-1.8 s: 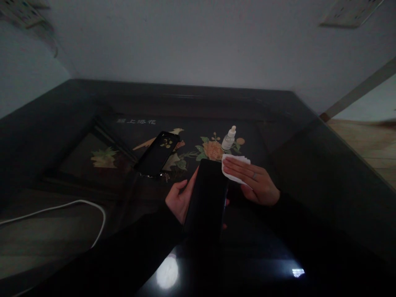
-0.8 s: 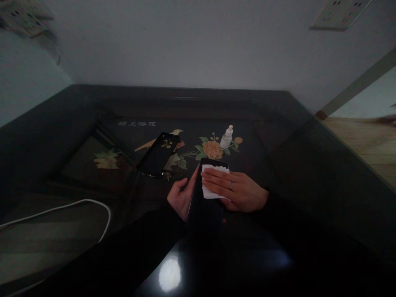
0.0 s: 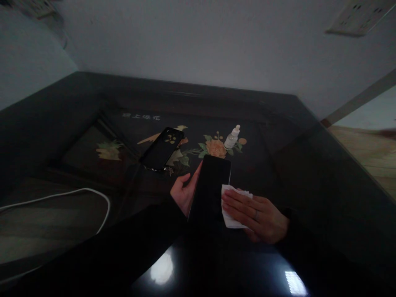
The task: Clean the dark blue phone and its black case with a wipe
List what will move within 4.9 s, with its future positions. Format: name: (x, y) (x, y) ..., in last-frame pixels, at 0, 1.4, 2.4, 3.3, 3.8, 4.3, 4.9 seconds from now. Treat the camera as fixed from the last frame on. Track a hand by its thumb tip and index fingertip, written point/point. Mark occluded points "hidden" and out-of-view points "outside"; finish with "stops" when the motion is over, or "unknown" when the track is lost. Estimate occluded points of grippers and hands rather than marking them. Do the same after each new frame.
dark blue phone: (209, 193) (205, 188) (204, 197) hidden hidden (203, 201) (202, 203)
white wipe: (235, 206) (251, 205) (249, 172) (209, 164) (196, 189) (206, 170) (195, 193)
left hand: (191, 173)/(205, 164) (193, 173)/(199, 162) (195, 173)/(216, 177) unknown
right hand: (240, 227)/(223, 207) (260, 229)/(241, 203) (259, 170)/(244, 164) (203, 176)/(195, 160) (196, 196)/(186, 178) (202, 187)/(191, 171) (199, 197)/(187, 180)

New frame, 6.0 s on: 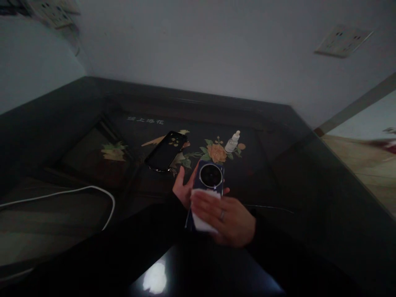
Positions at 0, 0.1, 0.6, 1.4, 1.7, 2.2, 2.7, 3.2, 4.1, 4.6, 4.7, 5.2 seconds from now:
white wipe: (205, 210) (198, 250) (226, 196) (217, 165) (203, 191) (231, 170) (213, 169) (204, 204) (233, 197) (225, 228) (240, 192) (207, 176)
right hand: (207, 238)/(191, 213) (209, 257)/(189, 230) (225, 226)/(211, 203) (218, 177)/(205, 164) (202, 208)/(191, 188) (229, 180)/(217, 166) (209, 191)/(198, 175) (205, 232)/(190, 208) (230, 237)/(215, 208) (235, 254)/(214, 219) (237, 213)/(224, 191) (207, 186)/(196, 173)

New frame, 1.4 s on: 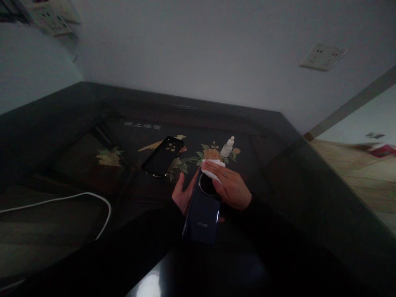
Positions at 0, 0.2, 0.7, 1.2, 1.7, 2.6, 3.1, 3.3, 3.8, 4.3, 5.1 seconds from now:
white wipe: (213, 170) (199, 196) (226, 175) (209, 174) (201, 209) (228, 201) (221, 231) (234, 196) (203, 181) (220, 219) (199, 240)
right hand: (213, 182)/(201, 169) (199, 212)/(188, 193) (224, 185)/(213, 171) (205, 195)/(194, 180) (202, 236)/(187, 213) (226, 240)/(211, 212) (231, 256)/(210, 223) (232, 216)/(220, 195) (203, 191)/(193, 178) (219, 238)/(206, 214) (200, 272)/(184, 239)

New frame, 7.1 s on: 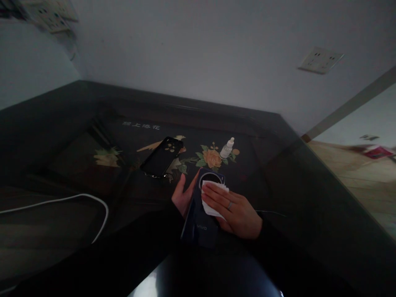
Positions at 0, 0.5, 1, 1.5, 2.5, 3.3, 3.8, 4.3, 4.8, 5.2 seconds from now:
dark blue phone: (205, 207) (205, 211) (207, 210) (206, 208) (205, 208) (204, 207) (204, 204) (205, 208) (201, 203) (200, 201)
white wipe: (214, 199) (209, 185) (206, 199) (228, 177) (212, 176) (204, 181) (239, 180) (230, 175) (231, 211) (233, 172)
right hand: (214, 215)/(203, 196) (209, 202)/(198, 185) (212, 205)/(200, 187) (221, 201)/(211, 183) (216, 190)/(203, 175) (202, 194)/(193, 178) (239, 195)/(226, 179) (232, 185)/(219, 171) (233, 226)/(219, 206) (236, 179)/(228, 169)

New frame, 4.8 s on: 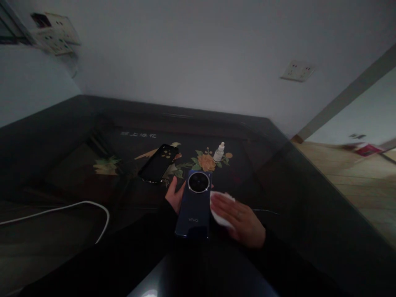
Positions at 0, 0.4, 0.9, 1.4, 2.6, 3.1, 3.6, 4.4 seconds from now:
dark blue phone: (195, 204) (194, 201) (193, 195) (202, 177) (214, 172) (207, 169) (200, 168) (204, 176)
white wipe: (222, 209) (225, 173) (233, 181) (235, 178) stops
black phone case: (158, 163) (158, 163) (158, 163) (158, 163) (186, 168) (192, 170) (195, 170) (202, 176)
left hand: (178, 177)/(198, 176) (174, 175)/(198, 174) (177, 174)/(192, 170) (199, 165)/(180, 154) (179, 158)/(177, 155) (196, 165)/(186, 155) (198, 167)/(184, 156) (196, 166)/(190, 156)
right hand: (223, 222)/(210, 204) (227, 180)/(219, 171) (232, 183)/(226, 174) (205, 196)/(208, 172) (225, 174)/(228, 158) (219, 172)/(223, 155) (206, 174)/(214, 154) (210, 183)/(216, 153)

